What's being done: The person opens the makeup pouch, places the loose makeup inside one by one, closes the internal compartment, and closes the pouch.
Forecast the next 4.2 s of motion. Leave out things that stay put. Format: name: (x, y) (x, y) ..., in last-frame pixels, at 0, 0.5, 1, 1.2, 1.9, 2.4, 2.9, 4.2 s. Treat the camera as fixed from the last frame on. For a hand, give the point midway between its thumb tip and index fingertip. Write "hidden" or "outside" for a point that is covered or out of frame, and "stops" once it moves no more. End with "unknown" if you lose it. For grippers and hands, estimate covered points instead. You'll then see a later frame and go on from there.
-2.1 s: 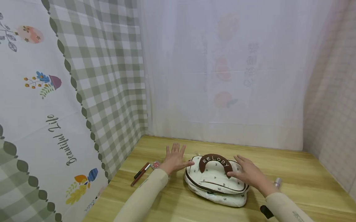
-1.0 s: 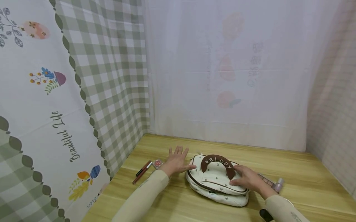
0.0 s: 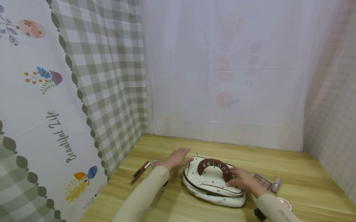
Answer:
left hand: (195, 155) (196, 154) (196, 155) (196, 156) (197, 161) (194, 160) (189, 163) (188, 185)

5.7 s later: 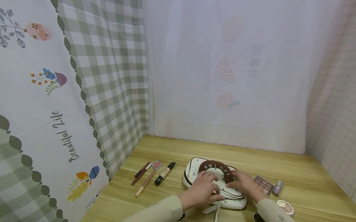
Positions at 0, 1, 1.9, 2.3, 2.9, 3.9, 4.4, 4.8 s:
left hand: (225, 199) (207, 171) (206, 175) stops
right hand: (232, 181) (232, 179) (231, 173) (224, 191) (223, 203) (231, 201) (243, 201) (254, 196)

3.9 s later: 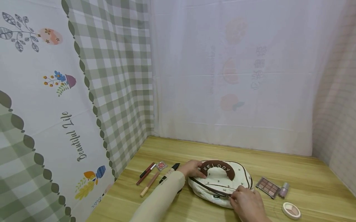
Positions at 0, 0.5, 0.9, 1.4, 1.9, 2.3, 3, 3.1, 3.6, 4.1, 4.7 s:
right hand: (235, 202) (248, 202) (259, 198) (265, 190) (265, 183) (262, 177) (253, 168) (252, 168) (247, 164) (238, 161) (236, 161)

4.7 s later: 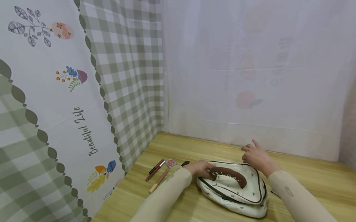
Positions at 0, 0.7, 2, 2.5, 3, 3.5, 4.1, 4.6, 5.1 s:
left hand: (219, 179) (216, 164) (211, 183) (208, 177) (210, 165) (212, 154) (213, 148) (211, 144) (217, 169)
right hand: (249, 163) (254, 164) (253, 195) (257, 184) (259, 171) (260, 167) (261, 159) (262, 155) (250, 174)

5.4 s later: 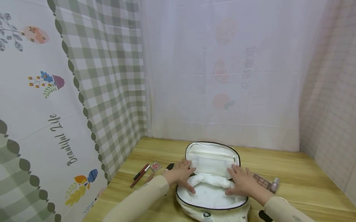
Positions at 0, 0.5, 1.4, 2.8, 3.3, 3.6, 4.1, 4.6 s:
left hand: (200, 182) (198, 182) (198, 183) (192, 177) (183, 176) (176, 172) (165, 171) (150, 168)

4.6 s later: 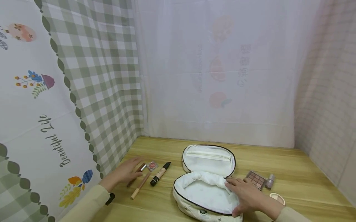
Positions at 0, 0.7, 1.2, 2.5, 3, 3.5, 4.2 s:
pink-brown makeup pencil with beige cap: (141, 186) (141, 186) (142, 184) (142, 170) (148, 164) (155, 163) (166, 164)
left hand: (146, 167) (141, 178) (143, 192) (143, 173) (149, 168) (156, 168) (167, 169)
right hand: (232, 202) (232, 202) (232, 203) (232, 199) (231, 183) (234, 167) (239, 155)

